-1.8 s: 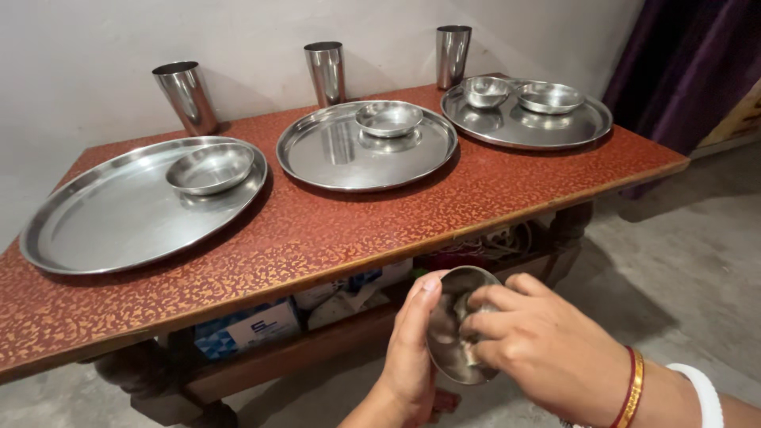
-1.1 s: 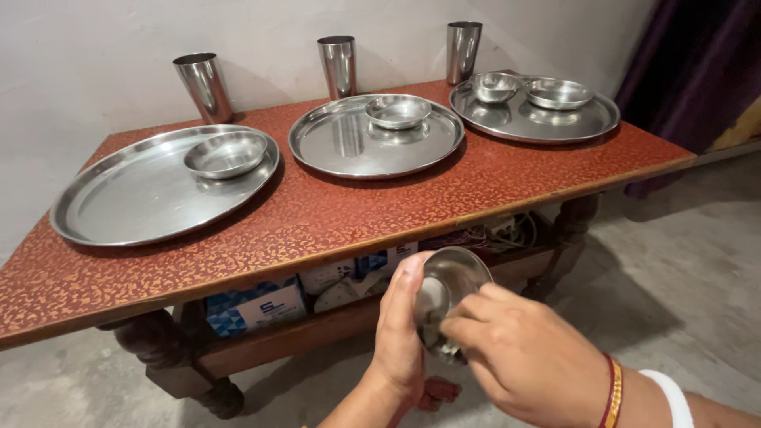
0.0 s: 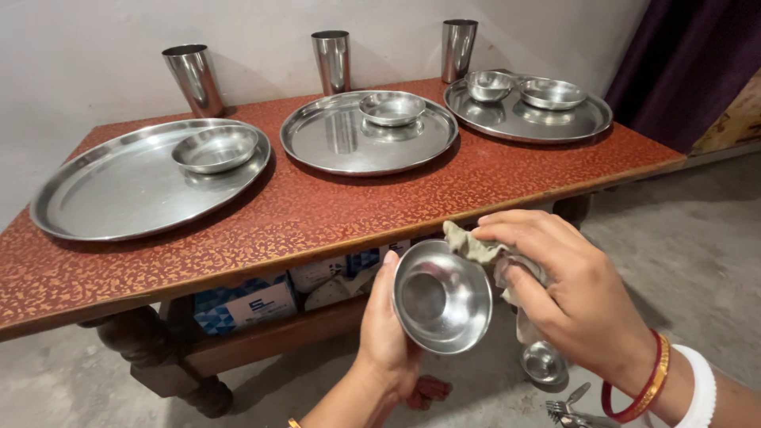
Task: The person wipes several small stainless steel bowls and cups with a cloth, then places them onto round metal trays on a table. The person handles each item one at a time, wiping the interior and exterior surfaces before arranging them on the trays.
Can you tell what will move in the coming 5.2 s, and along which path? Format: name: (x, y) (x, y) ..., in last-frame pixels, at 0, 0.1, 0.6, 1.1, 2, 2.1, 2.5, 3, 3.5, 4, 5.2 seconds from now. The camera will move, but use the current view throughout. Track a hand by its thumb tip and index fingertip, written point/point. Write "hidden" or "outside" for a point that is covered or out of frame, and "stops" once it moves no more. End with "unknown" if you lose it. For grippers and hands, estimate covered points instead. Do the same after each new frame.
small steel bowl: (442, 297) (452, 304) (448, 304) (439, 287) (441, 313) (445, 307) (398, 281) (415, 280) (392, 304) (420, 270) (384, 259)
beige wiping cloth: (490, 262) (458, 268) (462, 313) (438, 312) (508, 321) (509, 295) (405, 273) (442, 276) (392, 233) (462, 282) (464, 233)
left hand: (389, 258)/(438, 258) (399, 262)/(446, 264) (407, 259)/(448, 263) (388, 256)/(425, 247) (394, 270)/(421, 283) (395, 274)/(416, 291) (354, 258)/(399, 251) (359, 255)/(413, 274) (339, 253)/(393, 234) (379, 257)/(402, 259) (321, 259)/(349, 255)
right hand: (507, 279)/(476, 246) (483, 286)/(460, 251) (480, 340)/(458, 321) (470, 350)/(440, 309) (478, 306)/(458, 291) (483, 278)/(468, 260) (411, 309)/(399, 261) (432, 239)/(406, 219) (388, 300)/(369, 261) (460, 220)/(430, 214) (481, 265)/(462, 242)

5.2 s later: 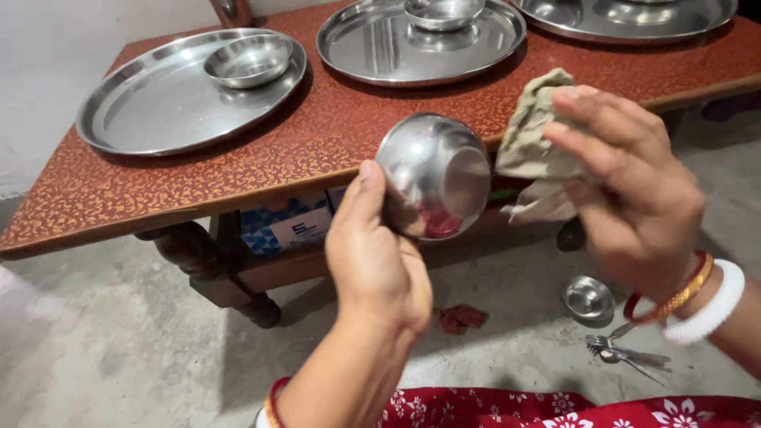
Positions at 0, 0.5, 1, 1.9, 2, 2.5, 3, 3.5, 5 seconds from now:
small steel bowl: (433, 177) (453, 209) (480, 192) (534, 188) (539, 189) (525, 175) (497, 215) (459, 250) (490, 256)
beige wiping cloth: (535, 145) (464, 188) (552, 160) (578, 210) (586, 212) (586, 199) (536, 206) (461, 312) (502, 301)
left hand: (361, 175)/(393, 172) (412, 172)/(457, 163) (430, 163)/(468, 187) (516, 211)/(502, 250) (527, 216)/(504, 256) (485, 191)/(449, 162) (465, 183)/(466, 158) (424, 188)/(464, 213) (460, 182)/(510, 195)
right hand: (552, 186)/(533, 155) (465, 207)/(442, 161) (554, 126)/(523, 96) (544, 158)/(488, 159) (557, 149)/(498, 158) (597, 117)/(568, 148) (560, 147)/(522, 154) (447, 335)/(437, 289) (531, 300)/(480, 288)

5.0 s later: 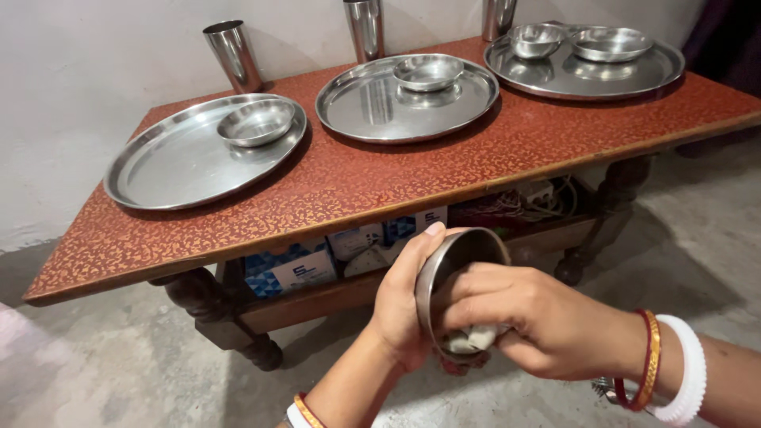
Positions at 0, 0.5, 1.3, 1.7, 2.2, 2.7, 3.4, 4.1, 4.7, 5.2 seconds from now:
small steel bowl: (463, 295) (446, 271) (438, 266) (448, 239) (465, 234) (476, 204) (402, 104) (355, 42) (351, 73) (350, 81)
beige wiping cloth: (473, 336) (470, 290) (572, 253) (540, 345) (537, 366) (549, 359) stops
left hand: (432, 229)/(476, 239) (413, 218)/(451, 218) (373, 223)/(439, 230) (400, 204)/(434, 205) (414, 203)/(451, 203) (437, 184)/(438, 166) (373, 106)/(357, 86) (316, 23)/(331, 35) (333, 49)/(338, 74) (332, 59)/(333, 87)
right hand: (502, 335)/(454, 325) (491, 297)/(458, 268) (572, 247)/(526, 230) (530, 334)/(526, 333) (520, 351)/(520, 337) (526, 255)/(511, 202) (453, 126)/(442, 79) (390, 58)/(387, 42) (376, 86)/(375, 71) (374, 95)/(372, 71)

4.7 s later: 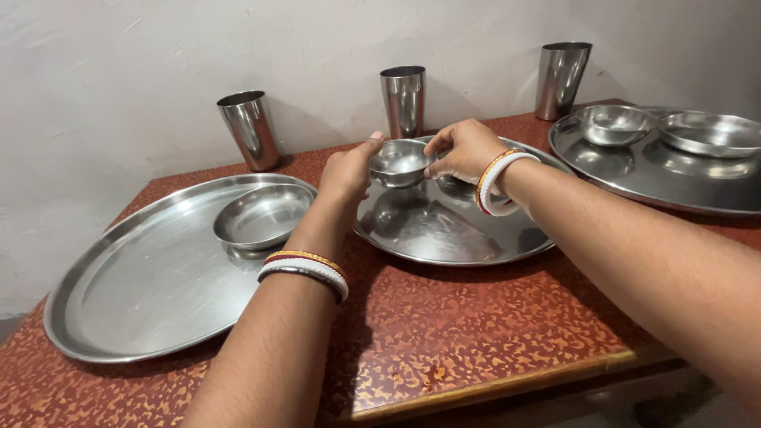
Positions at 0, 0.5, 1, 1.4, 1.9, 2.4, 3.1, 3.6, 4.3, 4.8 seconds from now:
left hand: (380, 136)/(382, 161) (376, 147)/(374, 175) (398, 127)/(344, 110) (703, 147)/(617, 45) outside outside outside outside outside outside/(707, 406)
right hand: (429, 178)/(429, 158) (425, 186)/(423, 156) (462, 147)/(461, 105) (632, 197)/(631, 111) outside outside outside outside outside outside

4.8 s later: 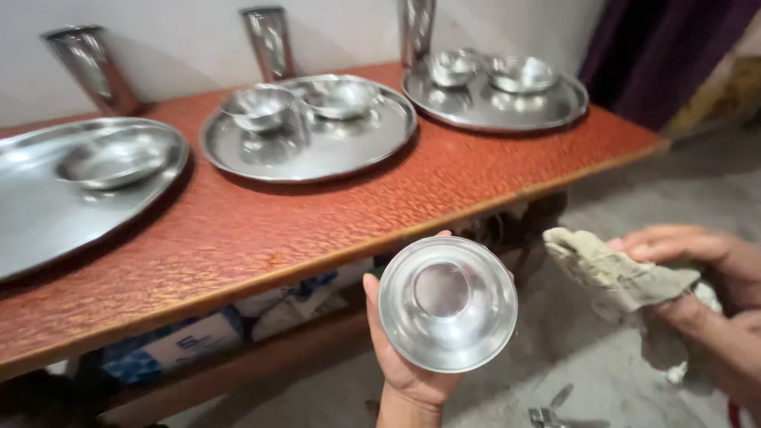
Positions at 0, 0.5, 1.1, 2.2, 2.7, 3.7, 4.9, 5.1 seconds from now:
beige wiping cloth: (624, 289) (158, 384) (361, 378) (412, 329) (465, 414) (417, 313) (418, 299) (399, 316)
small steel bowl: (447, 304) (345, 300) (426, 318) (449, 297) (462, 332) (449, 299) (458, 307) (453, 292)
left hand: (363, 278)/(443, 242) (243, 316)/(326, 232) (322, 308)/(398, 242) (370, 287)/(421, 261) (404, 284)/(454, 271) (379, 301)/(426, 280) (396, 322)/(457, 291) (392, 322)/(457, 283)
right hand: (656, 292)/(638, 254) (343, 367)/(289, 312) (415, 347)/(386, 296) (442, 349)/(419, 286) outside/(451, 393) (450, 337)/(424, 295) (467, 328)/(431, 291) (453, 353)/(414, 314)

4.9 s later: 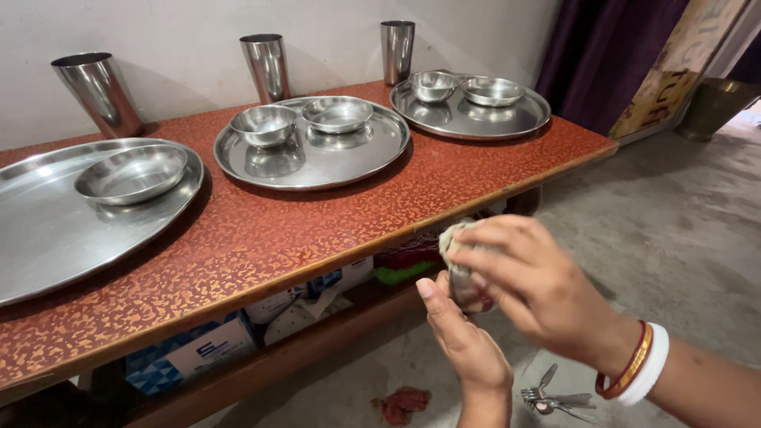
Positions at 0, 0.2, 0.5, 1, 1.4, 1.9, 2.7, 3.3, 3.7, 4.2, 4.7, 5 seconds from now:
beige wiping cloth: (459, 246) (450, 255) (448, 257) (471, 255) (487, 253) (475, 269) (452, 235) (438, 257) (524, 334) (529, 295) (457, 269) (474, 283)
small steel bowl: (468, 276) (465, 263) (469, 294) (465, 263) (482, 280) (475, 285) (467, 279) (453, 261) (499, 259) (455, 257) (464, 248) (464, 262)
left hand: (421, 290)/(467, 263) (419, 288)/(467, 256) (437, 278)/(477, 275) (462, 277)/(486, 291) (460, 282)/(485, 299) (447, 289)/(478, 298) (422, 297)/(467, 266) (404, 309)/(447, 268) (450, 289)/(475, 300) (392, 284)/(426, 276) (413, 290)/(451, 257) (425, 296)/(466, 257)
right hand: (482, 283)/(455, 254) (474, 301)/(445, 270) (479, 294)/(454, 263) (483, 286)/(469, 261) (495, 258)/(483, 251) (490, 276)/(476, 268) (482, 278)/(453, 231) (479, 292)/(439, 259) (484, 298)/(481, 297) (514, 229)/(489, 235) (467, 319)/(444, 290) (487, 292)/(465, 257)

